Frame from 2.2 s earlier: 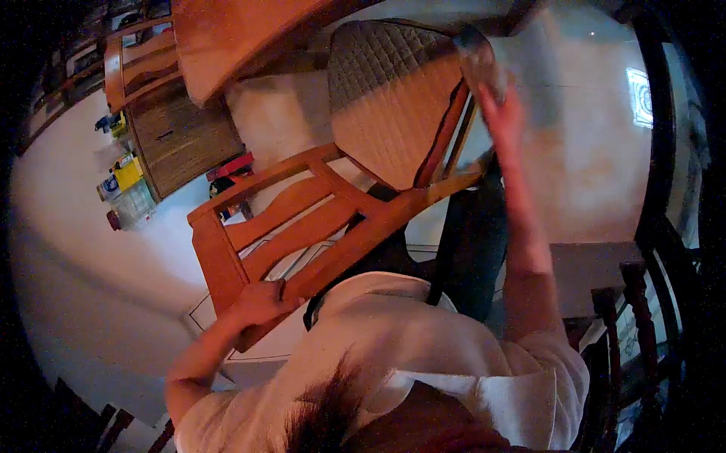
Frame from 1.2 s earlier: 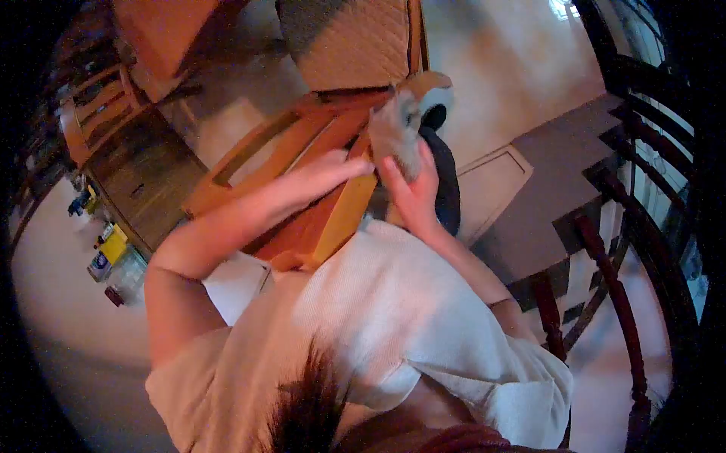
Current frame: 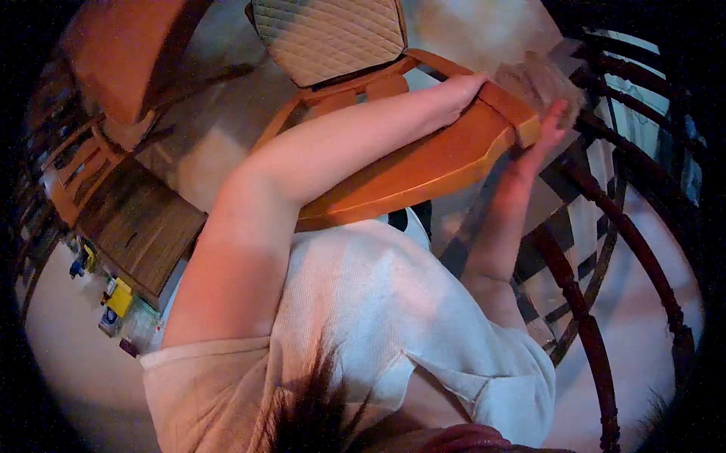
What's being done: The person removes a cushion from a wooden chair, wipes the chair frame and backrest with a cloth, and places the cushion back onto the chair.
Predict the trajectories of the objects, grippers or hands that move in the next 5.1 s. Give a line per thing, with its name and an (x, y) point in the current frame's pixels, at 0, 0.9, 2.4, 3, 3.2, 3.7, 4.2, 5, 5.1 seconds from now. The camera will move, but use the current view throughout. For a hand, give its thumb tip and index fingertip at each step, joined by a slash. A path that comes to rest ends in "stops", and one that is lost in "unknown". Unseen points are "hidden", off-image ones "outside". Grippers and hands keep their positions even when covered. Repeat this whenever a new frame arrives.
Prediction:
wooden chair with quilted seat cushion: (357, 86) (312, 91) (277, 93) (342, 15) (401, 35) (436, 58) (449, 81) hidden hidden
grey cleaning cloth: (540, 88) (234, 111) (288, 154) (227, 14) outside outside outside (271, 4) (272, 11)
left hand: (488, 72)/(500, 92) (217, 86)/(240, 85) (285, 136)/(301, 143) outside outside outside outside outside outside
right hand: (556, 98)/(555, 93) (378, 169)/(393, 146) (270, 207)/(278, 200) (521, 177)/(523, 162) (585, 254)/(580, 215) (603, 238)/(596, 220) (619, 241)/(615, 255) unknown

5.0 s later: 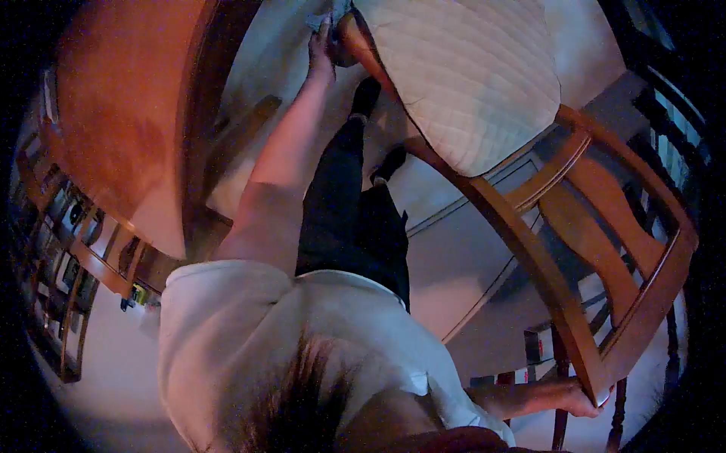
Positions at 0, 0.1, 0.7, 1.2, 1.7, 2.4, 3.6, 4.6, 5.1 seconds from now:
wooden chair with quilted seat cushion: hidden hidden hidden (556, 180) (550, 178) (541, 174) (542, 166) (559, 177) (547, 169)
grey cleaning cloth: (337, 32) (335, 38) (338, 61) (345, 66) (373, 85) (385, 128) (418, 162) (416, 158) (438, 172)
left hand: (326, 16)/(331, 11) (324, 21)/(333, 17) (329, 44)/(345, 45) (337, 38)/(350, 38) (359, 59)/(361, 49) (397, 127)/(388, 111) (420, 165)/(420, 150) (413, 135)/(422, 134) (435, 152)/(452, 147)

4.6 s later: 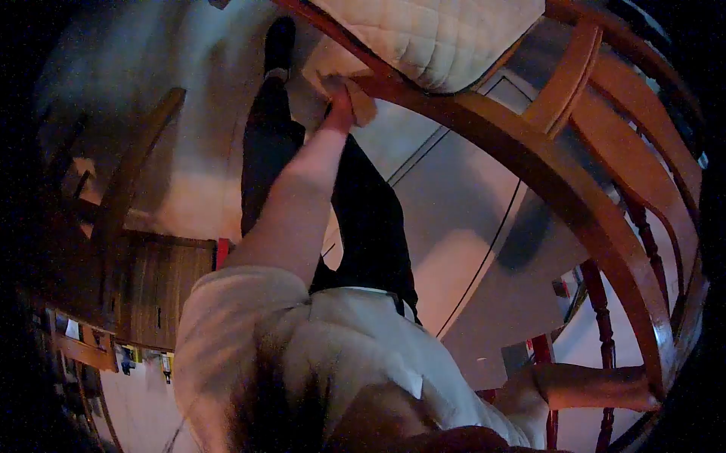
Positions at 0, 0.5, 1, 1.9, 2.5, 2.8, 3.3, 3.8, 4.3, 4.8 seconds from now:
wooden chair with quilted seat cushion: (564, 82) (549, 70) (583, 100) hidden hidden outside outside outside (507, 432) (596, 366)
grey cleaning cloth: (354, 100) (388, 106) (463, 200) (625, 352) (553, 401) (475, 390) (433, 423) (517, 447) (498, 417) (689, 263)
left hand: (341, 70)/(354, 67) (374, 77)/(399, 65) (492, 221)/(487, 168) (601, 355)/(621, 358) (531, 401)/(545, 409) (456, 390)/(472, 394) (438, 420)/(450, 422) outside (466, 386)/(471, 347) (516, 353)/(487, 302)
right hand: (658, 377)/(656, 377) (650, 385)/(650, 374) (663, 382)/(673, 351) (634, 421)/(649, 392) outside/(557, 445) (484, 447)/(481, 443) (434, 450)/(458, 448) (500, 447)/(532, 446) (509, 410)/(516, 422) unknown

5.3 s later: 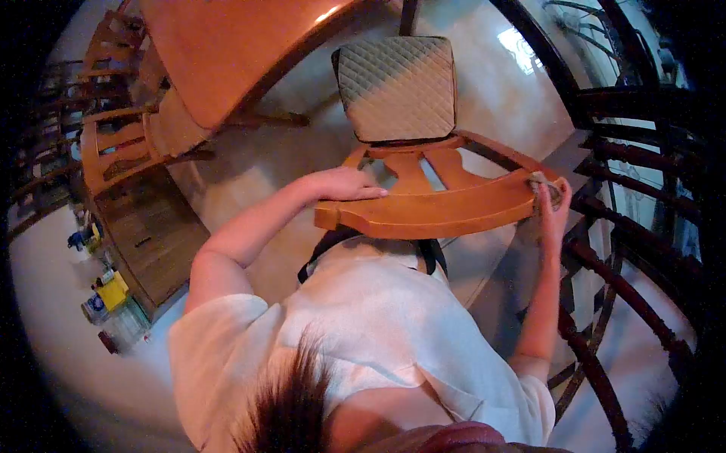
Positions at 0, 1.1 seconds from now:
wooden chair with quilted seat cushion: (411, 152) (388, 123)
grey cleaning cloth: (542, 202) (507, 126)
left hand: (385, 196)/(369, 196) (351, 174)/(343, 181)
right hand: (551, 184)/(564, 176) (510, 113)/(526, 100)

